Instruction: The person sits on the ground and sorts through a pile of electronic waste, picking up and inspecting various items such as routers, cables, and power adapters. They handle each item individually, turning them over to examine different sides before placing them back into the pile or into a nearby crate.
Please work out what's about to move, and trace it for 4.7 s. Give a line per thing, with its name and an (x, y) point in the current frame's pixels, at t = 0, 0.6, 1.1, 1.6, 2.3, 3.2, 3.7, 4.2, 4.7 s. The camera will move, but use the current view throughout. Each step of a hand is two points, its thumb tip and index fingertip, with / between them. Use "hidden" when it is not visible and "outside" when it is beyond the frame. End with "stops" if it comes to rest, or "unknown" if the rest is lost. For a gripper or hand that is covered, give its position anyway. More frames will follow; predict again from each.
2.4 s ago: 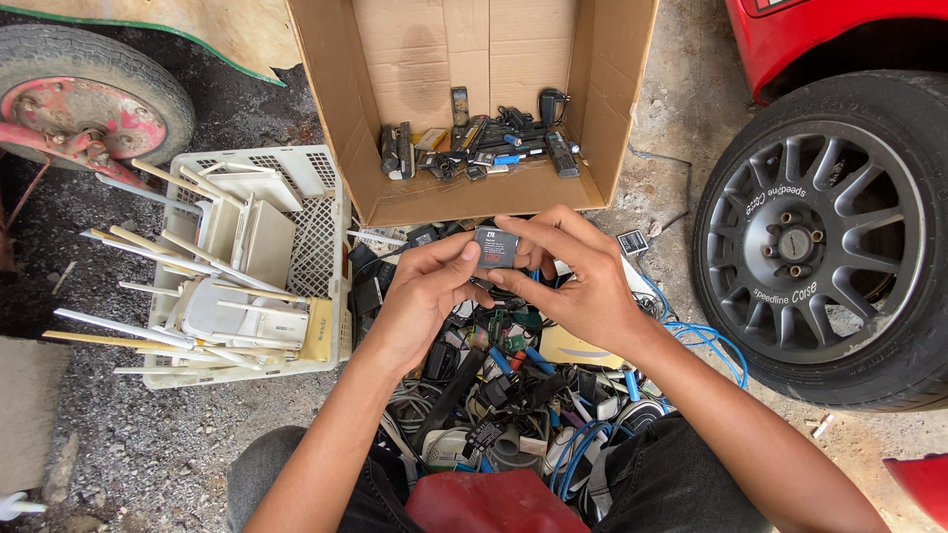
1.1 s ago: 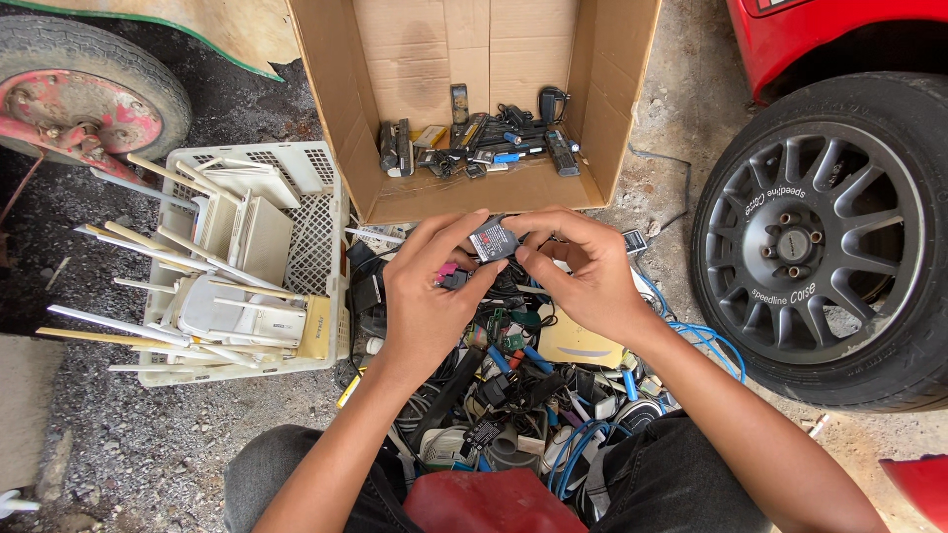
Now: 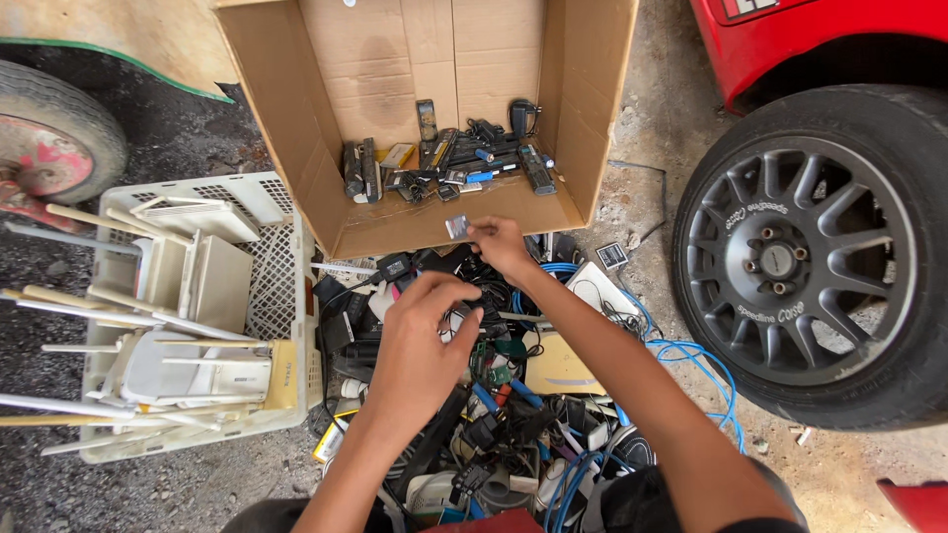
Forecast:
small dark grey phone battery: (458, 227) (456, 189) (456, 177) stops
phone battery with white label: hidden hidden hidden hidden hidden hidden hidden (512, 283) (447, 322)
left hand: (476, 313)/(483, 294) (455, 262)/(464, 259) (457, 254)/(465, 251) (469, 308)/(475, 299) (511, 313)/(515, 311) (546, 289)/(546, 288) (541, 276)/(537, 277) (497, 278)/(491, 274) (436, 312)/(435, 308)
right hand: (469, 230)/(470, 227) (465, 199)/(465, 194) (457, 208)/(451, 206) (483, 275)/(472, 272) (552, 326)/(549, 330) (575, 283)/(571, 288) (572, 277)/(565, 278) (529, 270)/(529, 266) (472, 321)/(452, 304)

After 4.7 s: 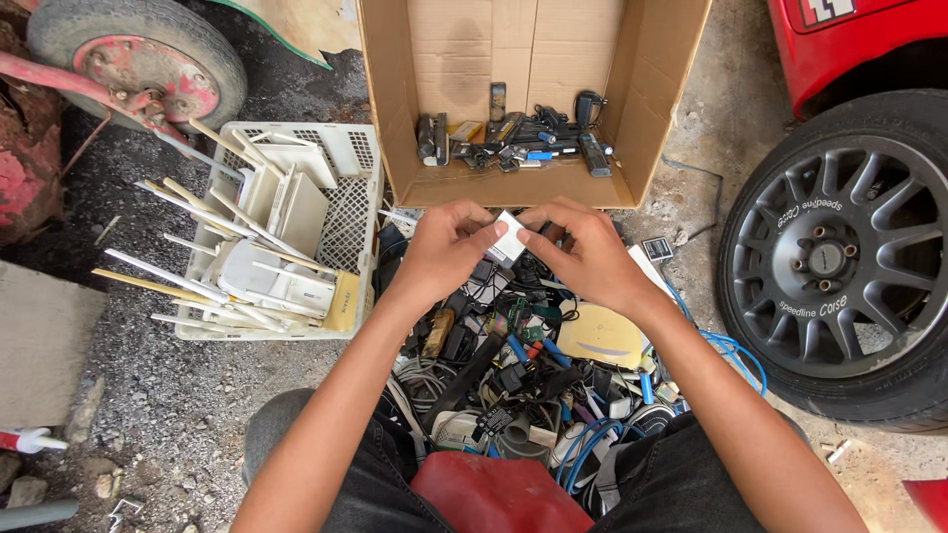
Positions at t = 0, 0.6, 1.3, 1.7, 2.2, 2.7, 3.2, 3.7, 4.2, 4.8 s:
phone battery with white label: (507, 238) (539, 233) (536, 240) (544, 247) stops
left hand: (498, 230)/(496, 229) (522, 259)/(511, 187) (517, 271)/(515, 206) (530, 281)/(523, 215) (537, 283)/(530, 215) stops
right hand: (529, 235)/(514, 220) (565, 220)/(553, 209) (549, 283)/(557, 200) (556, 281)/(567, 205) stops

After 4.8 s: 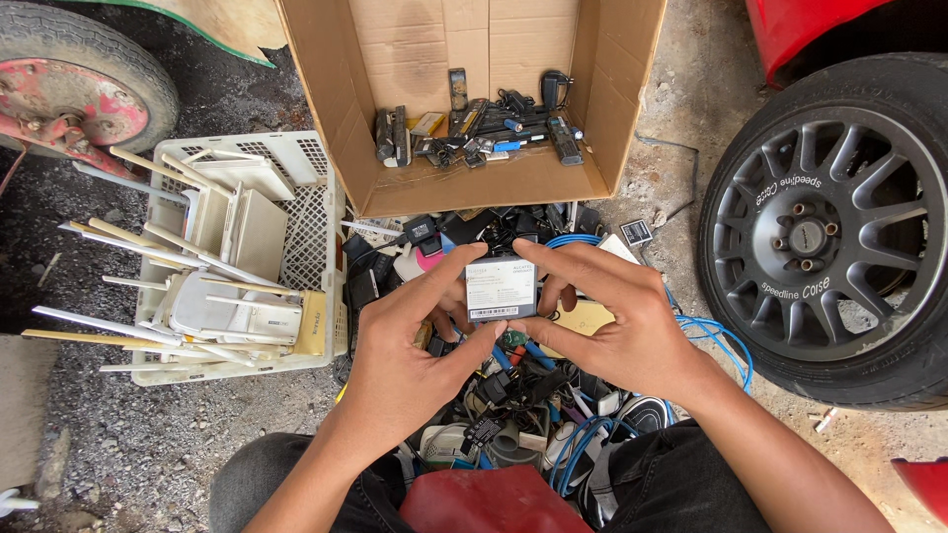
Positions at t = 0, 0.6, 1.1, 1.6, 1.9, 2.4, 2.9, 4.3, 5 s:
phone battery with white label: (501, 289) (503, 283) (501, 264) (501, 256) (493, 261) (502, 245) (500, 251) (501, 270) (501, 223)
left hand: (498, 325)/(480, 250) (515, 323)/(492, 247) (475, 263)/(490, 268) (464, 255)/(504, 285) (447, 251)/(478, 228) (482, 280)/(466, 208) (468, 265)/(469, 230) (492, 294)/(477, 239) (488, 243)/(497, 223)
right hand: (518, 322)/(519, 245) (514, 311)/(507, 233) (531, 271)/(510, 250) (538, 268)/(519, 252) (527, 279)/(512, 254) (544, 259)/(526, 228) (522, 277)/(514, 246) (523, 290)/(516, 221) (516, 223)/(514, 213)

